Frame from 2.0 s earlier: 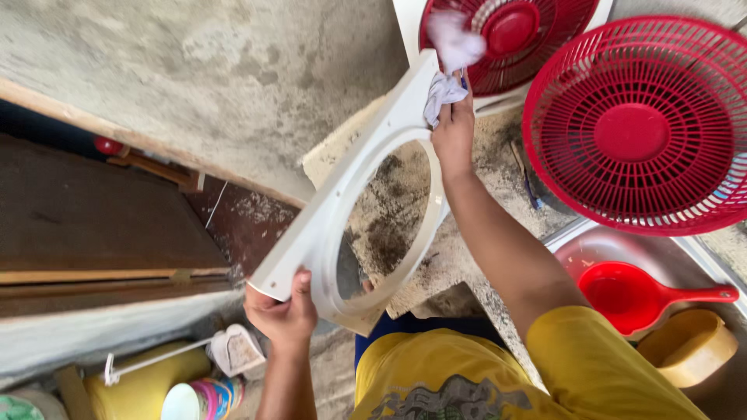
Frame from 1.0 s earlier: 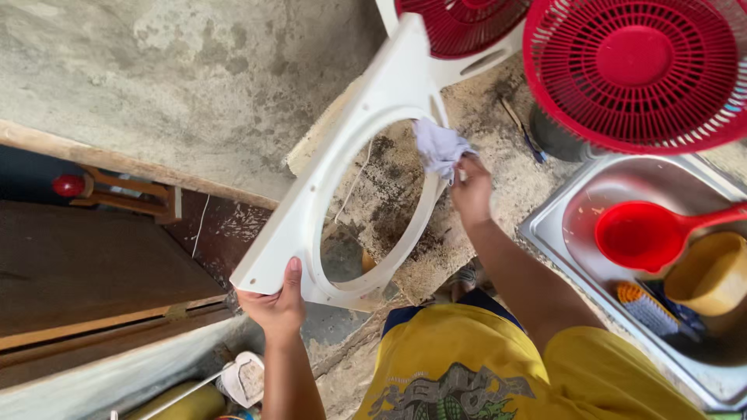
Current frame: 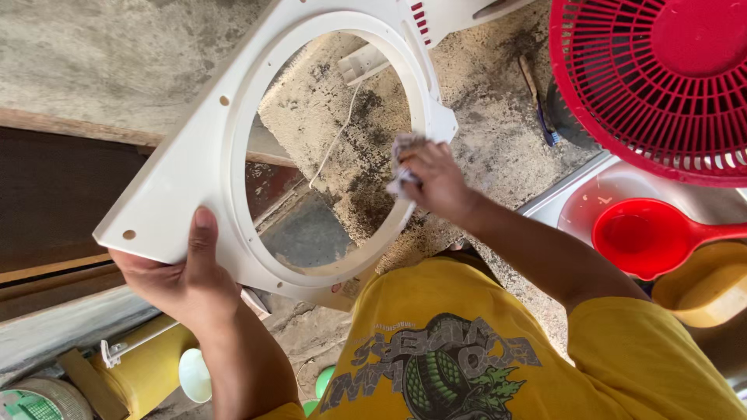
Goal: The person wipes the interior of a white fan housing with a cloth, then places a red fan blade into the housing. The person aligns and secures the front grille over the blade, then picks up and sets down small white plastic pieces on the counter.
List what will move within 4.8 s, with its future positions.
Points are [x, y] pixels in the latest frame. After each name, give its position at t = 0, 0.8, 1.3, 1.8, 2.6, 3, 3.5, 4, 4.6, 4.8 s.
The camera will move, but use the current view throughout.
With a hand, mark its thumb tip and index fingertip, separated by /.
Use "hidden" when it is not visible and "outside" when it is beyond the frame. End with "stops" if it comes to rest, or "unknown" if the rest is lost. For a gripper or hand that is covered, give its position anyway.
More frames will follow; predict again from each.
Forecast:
white fan housing frame with round opening: [303, 152] [315, 138] [317, 138] [330, 137] [288, 319] [300, 209] [284, 166] [270, 182] [280, 206] [284, 197]
pale lavender cloth: [405, 166] [457, 121] [445, 122] [392, 247] [394, 303] [351, 332] [277, 284] [160, 255] [231, 132] [269, 105]
left hand: [201, 212]/[147, 207] [204, 208]/[143, 195] [202, 210]/[148, 198] [212, 207]/[160, 196] [173, 282]/[190, 269] [152, 237]/[151, 235] [117, 203]/[162, 160] [84, 211]/[187, 182] [145, 224]/[143, 172] [154, 227]/[154, 178]
right hand: [400, 177]/[398, 169] [457, 112]/[464, 105] [432, 122]/[447, 120] [388, 240]/[389, 233] [359, 362]/[372, 302] [316, 341]/[351, 330] [254, 302]/[270, 286] [189, 309]/[151, 279] [245, 197]/[232, 159] [267, 144]/[260, 102]

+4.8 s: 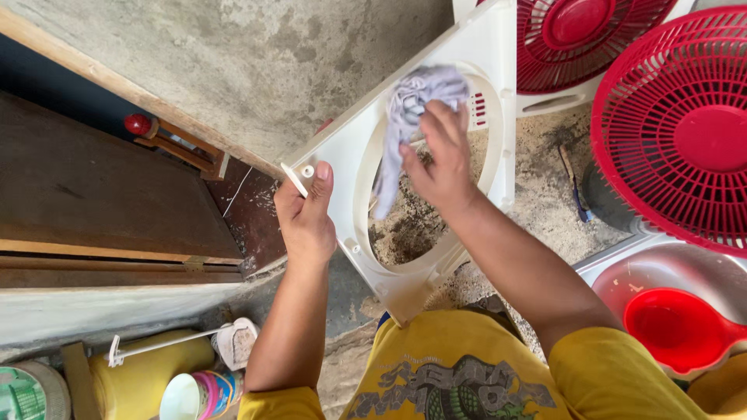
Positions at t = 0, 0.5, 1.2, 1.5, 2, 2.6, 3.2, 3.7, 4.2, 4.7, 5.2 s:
white fan housing frame with round opening: [414, 169] [418, 164] [432, 164] [431, 161] [425, 153] [408, 163] [414, 161] [393, 183] [394, 191] [400, 187] [399, 179]
pale lavender cloth: [414, 111] [351, 195] [507, 91] [518, 52] [511, 43] [509, 146] [524, 147] [511, 177] [404, 280] [419, 258] [450, 252]
left hand: [326, 165]/[327, 138] [309, 175]/[315, 148] [336, 184]/[339, 175] [338, 185]/[340, 193] [330, 203]/[323, 185] [311, 218]/[300, 185] [309, 212]/[292, 181] [298, 203]/[294, 199] [311, 153]/[316, 176] [338, 144]/[343, 160] [332, 132]/[343, 146]
right hand: [401, 138]/[409, 107] [362, 228]/[352, 227] [526, 52]/[549, 39] [509, 71]/[534, 55] [501, 64]/[513, 42] [508, 148]/[515, 150] [515, 159]/[526, 158] [496, 194]/[509, 182] [400, 302]/[407, 292] [415, 257]/[418, 248] [455, 244]/[460, 240]

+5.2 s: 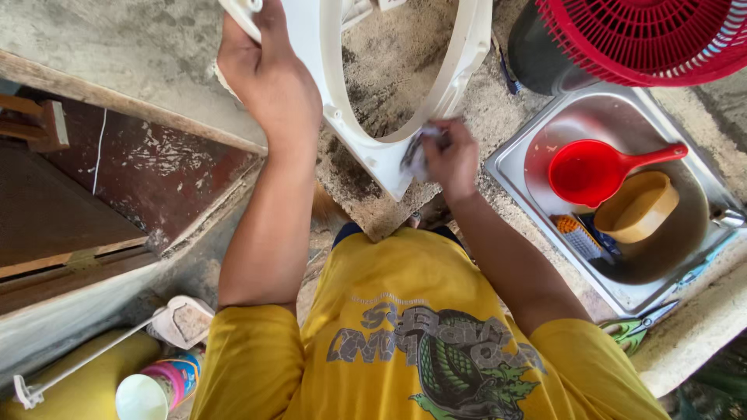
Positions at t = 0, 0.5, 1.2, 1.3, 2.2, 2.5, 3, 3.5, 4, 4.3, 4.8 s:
white fan housing frame with round opening: [379, 58] [386, 38] outside outside outside outside outside outside outside outside outside
pale lavender cloth: [420, 152] [372, 141] [455, 151] [457, 179] [733, 130] [731, 110] [714, 129] hidden hidden hidden [623, 167]
left hand: [264, 2]/[285, 26] outside/[296, 2] outside outside outside outside outside outside outside outside outside
right hand: [424, 141]/[427, 135] [371, 133]/[370, 123] [470, 133]/[460, 136] [472, 146]/[448, 151] [717, 117]/[727, 105] [713, 97]/[723, 88] outside/[744, 81] [739, 98]/[697, 99] [675, 119]/[666, 116] [676, 123]/[667, 119] [643, 134]/[643, 126]

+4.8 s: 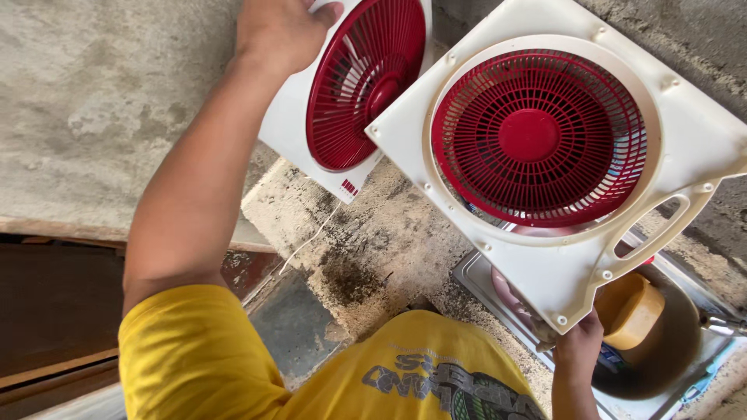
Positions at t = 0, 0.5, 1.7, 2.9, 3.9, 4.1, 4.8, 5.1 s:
white fan housing frame with round opening: [546, 152] [539, 149] [381, 279] stops
pale lavender cloth: [545, 338] [529, 326] [198, 367] [190, 283] [204, 146] [298, 190] [191, 128] [231, 201]
white fan front panel with red grille and blade: [350, 82] [291, 162] [329, 181] [331, 224] [315, 221] stops
left hand: [337, 8]/outside [237, 139]/[210, 148] [194, 276]/[199, 244] [183, 292]/[197, 255] [161, 283]/[175, 247] [157, 279]/[169, 245] [169, 283]/[180, 249] [159, 289]/[174, 252]
right hand: [558, 307]/[563, 296] [536, 302]/[536, 299] [219, 412]/[192, 399] [165, 278]/[174, 263] [232, 181]/[247, 142] [312, 231]/[311, 207] [202, 127]/[218, 111] unknown

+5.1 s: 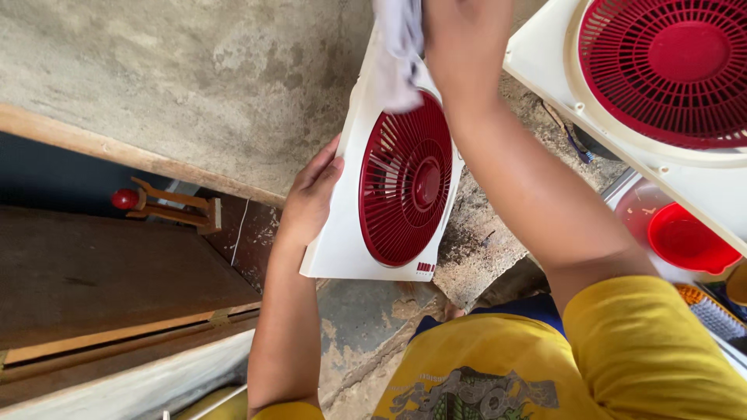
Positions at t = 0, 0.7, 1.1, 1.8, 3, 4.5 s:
pale lavender cloth: [387, 95] [437, 241] [412, 196] [495, 116] [479, 204] [461, 247]
white fan front panel with red grille and blade: [397, 175] [413, 160] [447, 148] [462, 137] [457, 144] [459, 149]
left hand: [344, 159]/[347, 133] [367, 171]/[366, 150] [407, 163]/[404, 145] [425, 149]/[411, 135] [416, 150]/[407, 137] [417, 148]/[410, 133]

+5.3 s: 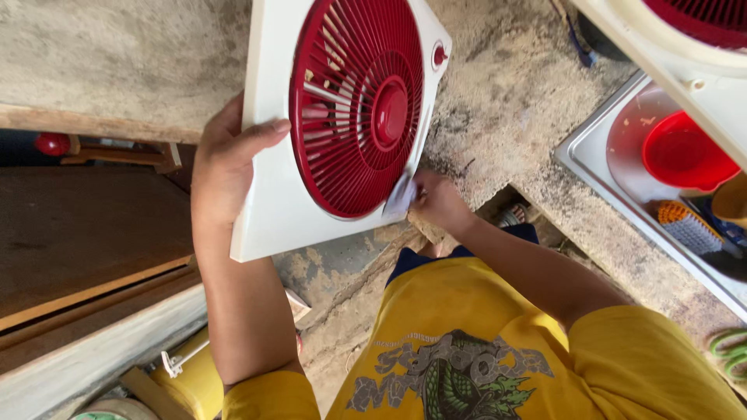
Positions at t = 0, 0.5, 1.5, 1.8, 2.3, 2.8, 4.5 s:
pale lavender cloth: [402, 194] outside outside [227, 235] [400, 281] [440, 258] [389, 210]
white fan front panel with red grille and blade: [348, 107] [329, 104] [290, 169] [265, 157] [289, 190] [339, 226] [347, 160]
left hand: [285, 128]/[285, 84] [278, 142]/[280, 94] [168, 131]/[264, 120] [102, 176]/[210, 106] [256, 180]/[255, 135] [280, 259]/[349, 192] [204, 178]/[235, 146]
right hand: [412, 197]/[412, 187] outside [193, 10]/outside [249, 279]/[211, 262] [367, 227]/[365, 192] [331, 176]/[331, 10] [535, 255]/[577, 169]

